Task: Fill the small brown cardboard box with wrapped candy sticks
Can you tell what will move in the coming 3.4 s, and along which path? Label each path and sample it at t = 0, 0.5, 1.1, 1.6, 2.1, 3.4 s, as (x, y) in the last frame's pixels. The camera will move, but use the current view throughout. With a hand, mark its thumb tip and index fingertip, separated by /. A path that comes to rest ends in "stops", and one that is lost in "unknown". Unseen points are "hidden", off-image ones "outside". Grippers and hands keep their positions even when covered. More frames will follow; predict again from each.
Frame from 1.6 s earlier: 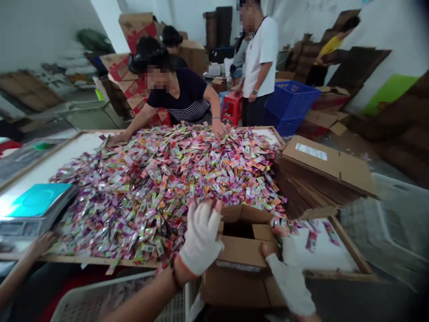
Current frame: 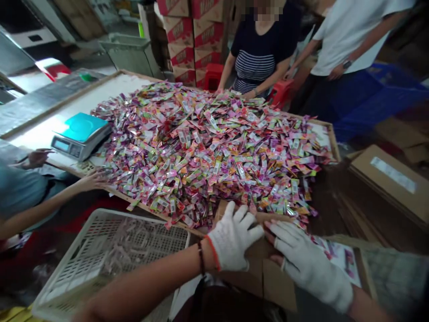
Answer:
small brown cardboard box with white label: (258, 246) (258, 234) (173, 207) (204, 198) (207, 201) (210, 208)
handful of wrapped candy sticks: hidden hidden (215, 165) (223, 172) (218, 180) (219, 182)
left hand: (254, 265)/(262, 228) (260, 262)/(260, 221) (155, 209)/(156, 206) (187, 195)/(188, 194) (187, 197)/(197, 199) (198, 208)/(205, 207)
right hand: (273, 252)/(263, 231) (268, 248)/(262, 231) (214, 172)/(209, 159) (221, 179)/(217, 173) (222, 176)/(218, 163) (226, 185)/(223, 174)

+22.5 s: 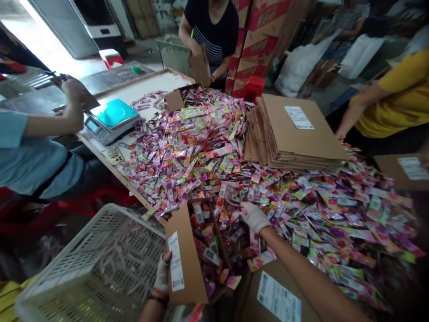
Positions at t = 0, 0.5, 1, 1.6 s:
small brown cardboard box with white label: (194, 253) (219, 239) (221, 232) (210, 245)
handful of wrapped candy sticks: (236, 211) (236, 210) (236, 209) (220, 217)
left hand: (176, 255)/(186, 246) (203, 236)/(213, 232) (199, 228)/(212, 217) (189, 236)/(206, 231)

